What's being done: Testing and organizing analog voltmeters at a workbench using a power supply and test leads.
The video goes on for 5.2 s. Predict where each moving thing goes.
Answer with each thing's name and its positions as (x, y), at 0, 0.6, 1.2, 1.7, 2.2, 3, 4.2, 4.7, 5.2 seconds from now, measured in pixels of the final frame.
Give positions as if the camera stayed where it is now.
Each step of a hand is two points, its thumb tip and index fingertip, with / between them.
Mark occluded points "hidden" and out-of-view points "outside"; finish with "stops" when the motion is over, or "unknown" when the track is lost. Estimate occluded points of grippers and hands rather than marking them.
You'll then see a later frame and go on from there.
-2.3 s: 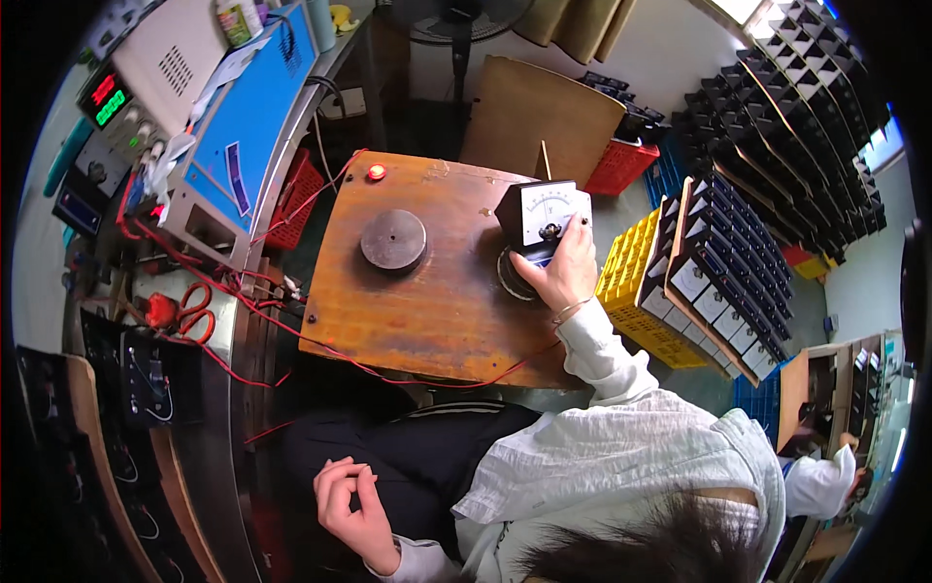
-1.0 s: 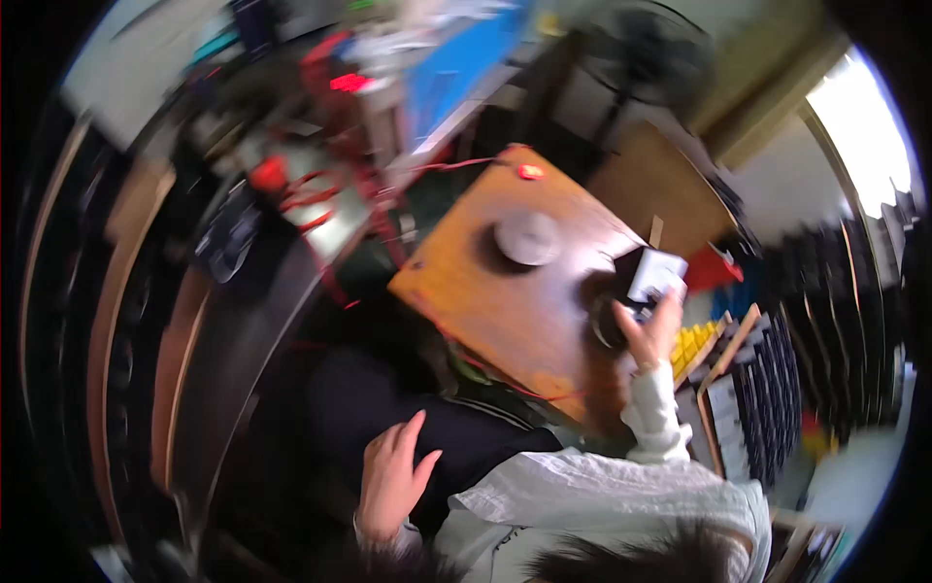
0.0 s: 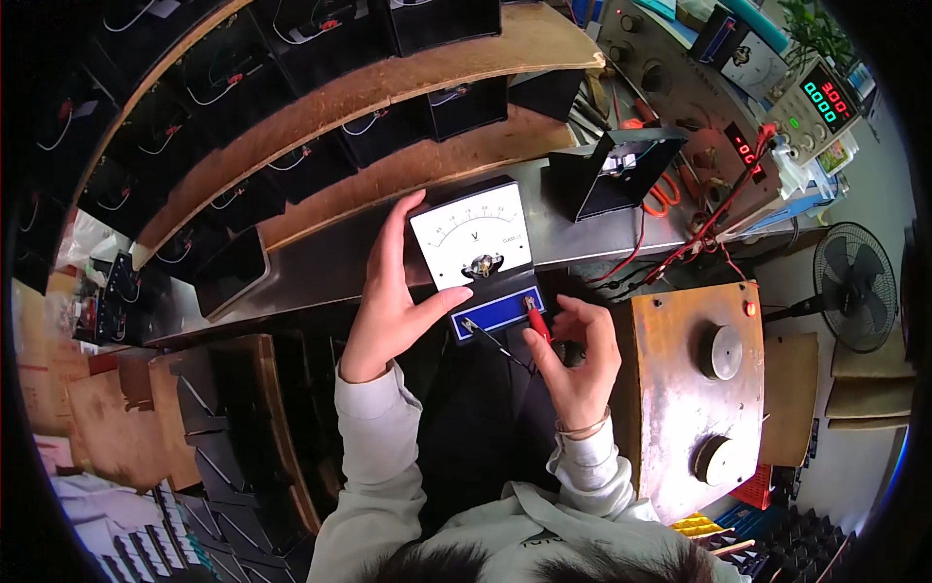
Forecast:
black analog voltmeter with white dial: (478, 257) (473, 260) (473, 259) (496, 293) (741, 448) (736, 445) (745, 330) (707, 334) (482, 253)
left hand: (466, 292)/(417, 195) (464, 292)/(407, 195) (456, 290)/(411, 188) (484, 340)/(455, 246) (558, 422)/(592, 369) (559, 440)/(584, 405) (494, 417)/(504, 395) (446, 371)/(405, 322) (474, 294)/(408, 191)
right hand: (526, 337)/(559, 300) (526, 335)/(543, 321) (520, 337)/(541, 331) (466, 360)/(571, 275) (712, 443)/(751, 468) (707, 435)/(744, 471) (714, 326)/(759, 353) (646, 360)/(735, 349) (518, 315)/(559, 254)

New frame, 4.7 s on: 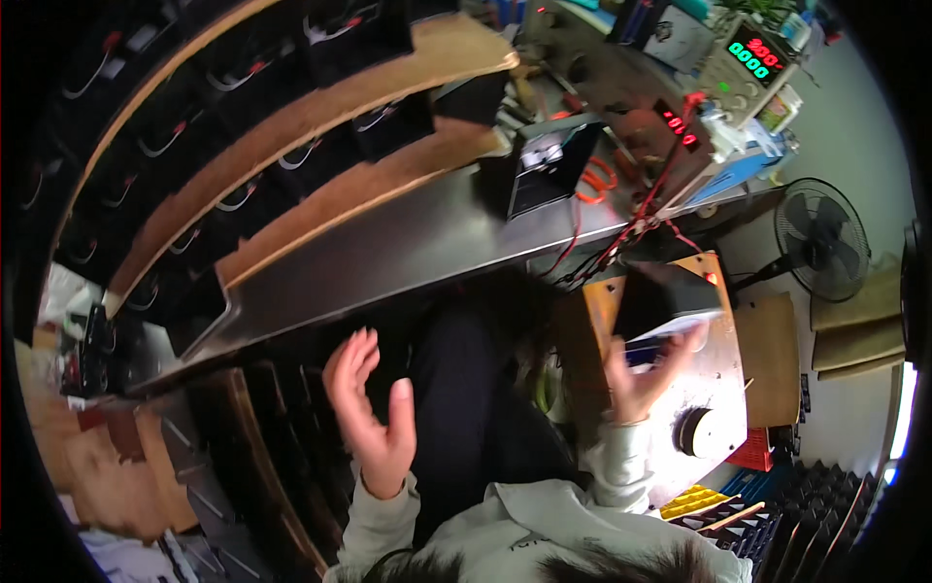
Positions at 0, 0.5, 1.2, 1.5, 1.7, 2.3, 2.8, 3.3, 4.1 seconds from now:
black analog voltmeter with white dial: (664, 309) (421, 263) (417, 265) (425, 262) (422, 245) (133, 512) hidden hidden hidden
black analog voltmeter with white dial: (542, 163) (542, 163) (542, 163) (542, 163) (542, 163) (542, 163) (542, 163) (542, 163) (397, 251)
red and black test leads with clips: hidden (490, 313) (487, 323) (500, 310) (495, 318) (480, 342) (544, 356) (529, 393) (469, 344)
left hand: (402, 380)/(356, 338) (419, 303)/(345, 214) (415, 305)/(346, 208) (424, 298)/(356, 215) (428, 290)/(354, 252) (146, 526)/(106, 525) (193, 495)/(157, 466) (546, 166)/(537, 107) (395, 290)/(323, 210)
right hand: (606, 345)/(695, 320) (466, 318)/(496, 254) (478, 336)/(496, 318) (498, 319)/(509, 315) (531, 319)/(536, 309) (464, 352)/(476, 344) (527, 359)/(534, 353) (517, 401)/(528, 388) (462, 353)/(469, 338)

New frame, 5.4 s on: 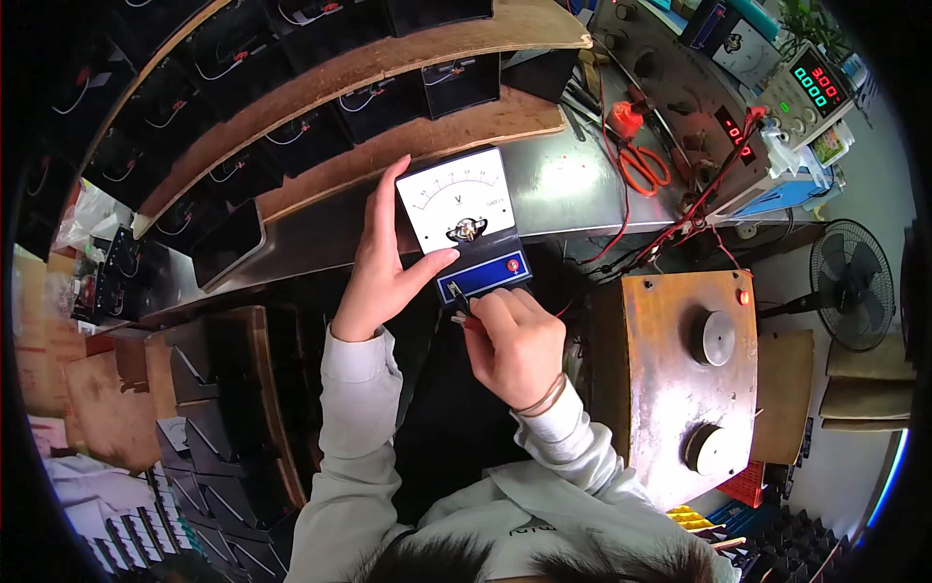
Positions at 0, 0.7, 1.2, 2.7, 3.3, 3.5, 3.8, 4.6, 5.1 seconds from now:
black analog voltmeter with white dial: (463, 222) (463, 223) (464, 227) (724, 433) (737, 362) (728, 304) (731, 308) (484, 226) (482, 222)
red and black test leads with clips: (469, 318) (528, 285) hidden hidden hidden hidden hidden (544, 278) (532, 294)
left hand: (452, 253)/(400, 157) (453, 253)/(402, 158) (469, 271)/(418, 179) (531, 392)/(563, 352) (487, 394)/(506, 353) (478, 387)/(492, 348) (465, 385)/(475, 347) (483, 260)/(413, 164) (476, 255)/(429, 139)
right hand: (476, 322)/(480, 314) (520, 292)/(540, 286) (462, 298)/(535, 212) (702, 426)/(738, 462) (711, 365)/(765, 389) (708, 309)/(756, 335) (705, 310)/(751, 335) (524, 285)/(573, 221) (527, 307)/(541, 291)

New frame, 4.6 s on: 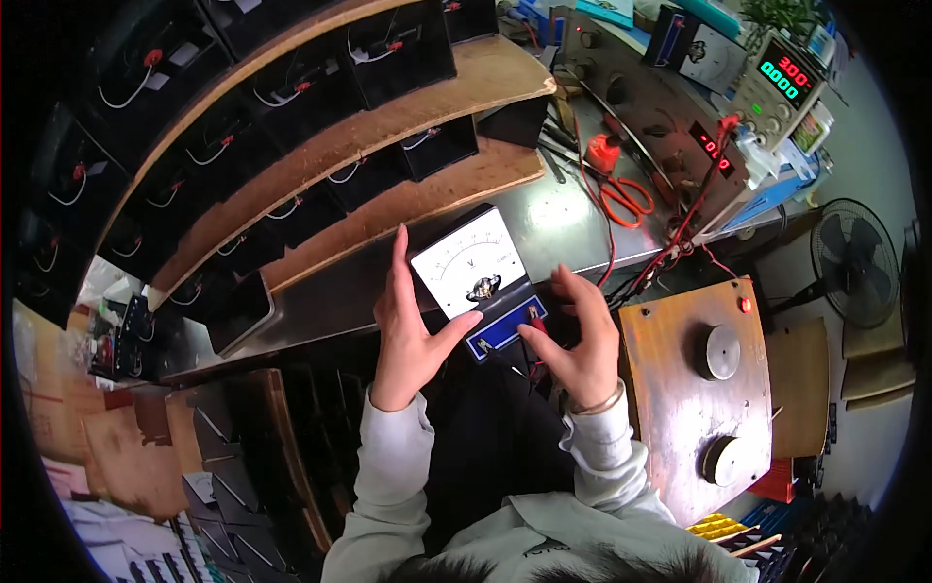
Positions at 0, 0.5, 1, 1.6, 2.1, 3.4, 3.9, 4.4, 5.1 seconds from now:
black analog voltmeter with white dial: (478, 280) (477, 276) (483, 277) (484, 288) (119, 464) hidden hidden hidden hidden
black analog voltmeter with white dial: (513, 121) (513, 121) (513, 121) hidden hidden (534, 89) (487, 178) (457, 249) (473, 260)
red and black test leads with clips: (537, 325) (529, 340) (541, 342) (563, 347) (511, 367) (588, 417) (593, 405) (544, 367) (559, 340)
left hand: (477, 315)/(402, 230) (471, 311)/(413, 206) (474, 313)/(412, 211) (481, 319)/(405, 270) (145, 501)/(103, 469) (539, 104)/(512, 117) (490, 225)/(491, 202) (435, 287)/(381, 220) (463, 290)/(414, 206)
right hand: (520, 333)/(559, 267) (525, 353)/(537, 337) (526, 351)/(547, 345) (556, 359)/(559, 350) (490, 374)/(496, 365) (573, 419)/(587, 410) (584, 410)/(597, 401) (530, 373)/(544, 362) (541, 340)/(558, 325)

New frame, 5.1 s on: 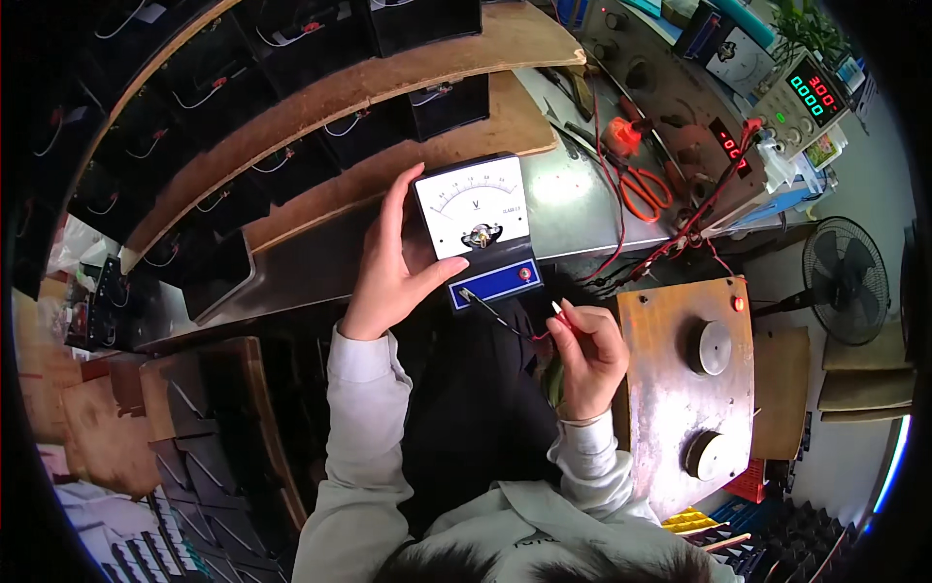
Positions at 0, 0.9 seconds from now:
right hand: (542, 320)/(562, 306) (487, 283)/(529, 224)

